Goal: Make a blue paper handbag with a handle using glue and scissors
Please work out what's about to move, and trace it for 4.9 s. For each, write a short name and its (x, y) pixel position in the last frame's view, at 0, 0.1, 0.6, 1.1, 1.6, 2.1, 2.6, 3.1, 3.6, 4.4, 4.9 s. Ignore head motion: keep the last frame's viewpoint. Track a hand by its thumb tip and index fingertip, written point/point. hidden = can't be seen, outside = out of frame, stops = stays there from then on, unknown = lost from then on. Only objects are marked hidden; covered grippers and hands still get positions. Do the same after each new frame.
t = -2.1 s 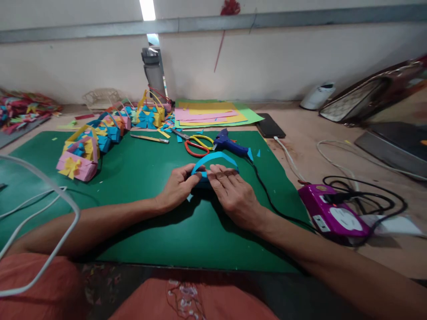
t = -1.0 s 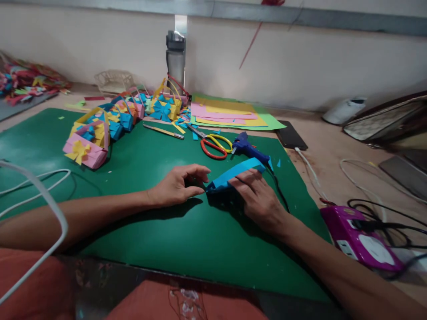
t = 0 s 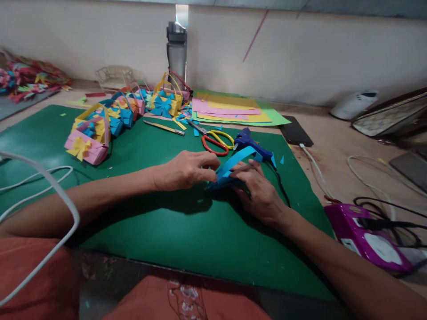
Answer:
blue paper handbag: (228, 179) (229, 179) (228, 180) (232, 186) (226, 182) (234, 186) (233, 195) (225, 188) stops
left hand: (207, 174)/(213, 184) (210, 175)/(214, 184) (210, 178)/(211, 181) (217, 195)/(215, 187) (214, 191)/(232, 177) (218, 191)/(239, 174) (229, 211)/(244, 180) (233, 195)/(233, 180) (232, 190)/(231, 182) (234, 189)/(232, 182) (234, 186)/(231, 179)
right hand: (234, 183)/(228, 179) (234, 183)/(228, 179) (238, 180)/(227, 179) (239, 181)/(225, 177) (239, 179)/(230, 175) (237, 185)/(249, 198) (248, 184)/(252, 189) (232, 201)/(235, 183) (232, 199)/(235, 186) (237, 187)/(236, 190) (236, 192)/(235, 188)

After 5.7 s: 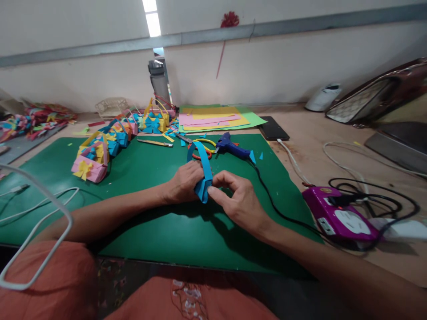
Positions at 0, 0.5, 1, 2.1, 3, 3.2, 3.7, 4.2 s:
blue paper handbag: (203, 187) (202, 187) (200, 185) (200, 185) (196, 169) (199, 170) (209, 173) (208, 186)
left hand: (211, 186)/(210, 179) (212, 188)/(210, 180) (210, 183)/(210, 177) (211, 183)/(211, 178) (210, 192)/(206, 159) (213, 185)/(208, 155) (201, 188)/(187, 188) (204, 183)/(212, 169)
right hand: (210, 187)/(213, 192) (209, 184)/(214, 195) (208, 190)/(208, 194) (207, 190)/(206, 193) (202, 187)/(204, 160) (206, 184)/(205, 157) (217, 184)/(214, 160) (211, 189)/(206, 175)

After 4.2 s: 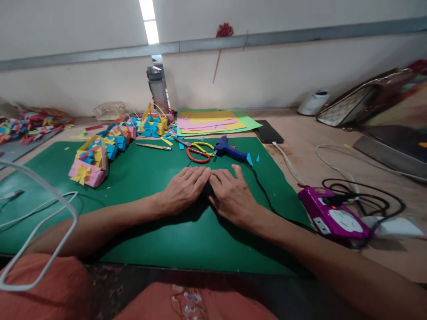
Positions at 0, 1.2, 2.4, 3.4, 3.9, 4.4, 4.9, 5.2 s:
blue paper handbag: (207, 188) (202, 181) (205, 183) (199, 182) stops
left hand: (203, 186)/(211, 171) (201, 191)/(204, 170) (203, 193)/(205, 172) (184, 187)/(180, 189) (183, 185)/(179, 192) (182, 184)/(178, 187) (182, 184)/(176, 189) (182, 185)/(176, 189)
right hand: (210, 191)/(205, 177) (210, 200)/(208, 192) (210, 191)/(204, 175) (218, 187)/(221, 187) (219, 186)/(223, 188) (216, 188)/(220, 190) (217, 189)/(222, 192) (219, 191)/(224, 194)

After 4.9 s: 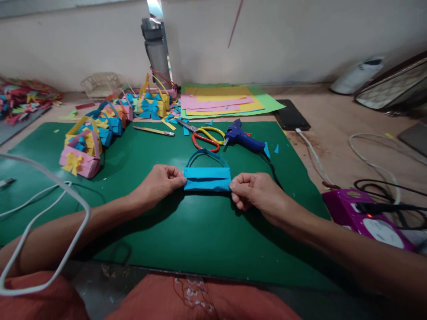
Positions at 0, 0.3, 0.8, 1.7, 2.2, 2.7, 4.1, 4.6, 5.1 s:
blue paper handbag: (207, 180) (207, 180) (205, 182) (204, 181) (198, 194) (202, 198) (199, 186) (196, 181) (194, 177)
left hand: (187, 179)/(180, 184) (187, 180)/(180, 185) (185, 177)/(182, 168) (180, 167)/(183, 152) (187, 169)/(190, 158) (186, 161)/(189, 158) (193, 160)/(190, 155) (187, 154)/(183, 146) (188, 153)/(182, 140)
right hand: (228, 186)/(234, 190) (229, 188)/(237, 194) (233, 183)/(239, 191) (233, 173)/(229, 154) (224, 173)/(224, 153) (217, 170)/(216, 174) (218, 158)/(215, 153) (216, 164)/(214, 151) (214, 159)/(210, 148)

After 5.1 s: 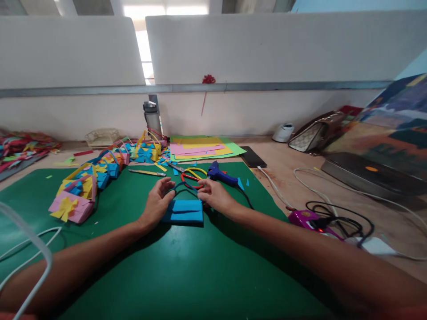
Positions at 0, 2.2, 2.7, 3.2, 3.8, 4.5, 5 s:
blue paper handbag: (183, 212) (185, 210) (185, 210) (185, 210) (185, 210) (177, 198) (164, 187)
small yellow paper sheet: hidden (186, 148) (187, 149) (190, 144) (199, 155) (210, 202) (210, 213)
left hand: (177, 190)/(171, 179) (196, 159)/(191, 161) (194, 161)/(193, 160) unknown
right hand: (199, 193)/(194, 185) (189, 149)/(188, 145) (193, 149)/(192, 145) (194, 142)/(194, 137) (214, 161)/(210, 163) (211, 220)/(211, 221) (209, 242)/(206, 236)

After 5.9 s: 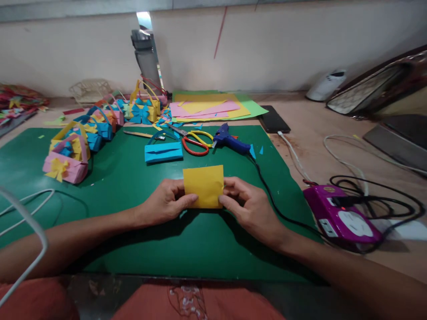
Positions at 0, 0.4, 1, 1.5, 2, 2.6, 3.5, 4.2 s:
small yellow paper sheet: (204, 187) (204, 189) (204, 187) (204, 187) (204, 187) (204, 187) (204, 187) (200, 175)
left hand: (199, 195)/(204, 199) (200, 197)/(189, 163) (206, 225)/(206, 200) (172, 179)/(181, 169) (187, 218)/(193, 204) (189, 213)/(194, 192) (188, 210)/(194, 189) (190, 198)/(183, 154)
right hand: (220, 193)/(215, 188) (216, 184)/(215, 161) (217, 182)/(212, 162) (217, 180)/(211, 168) (217, 180)/(211, 168) (217, 180)/(210, 168) (217, 181)/(211, 168) (215, 175)/(215, 154)

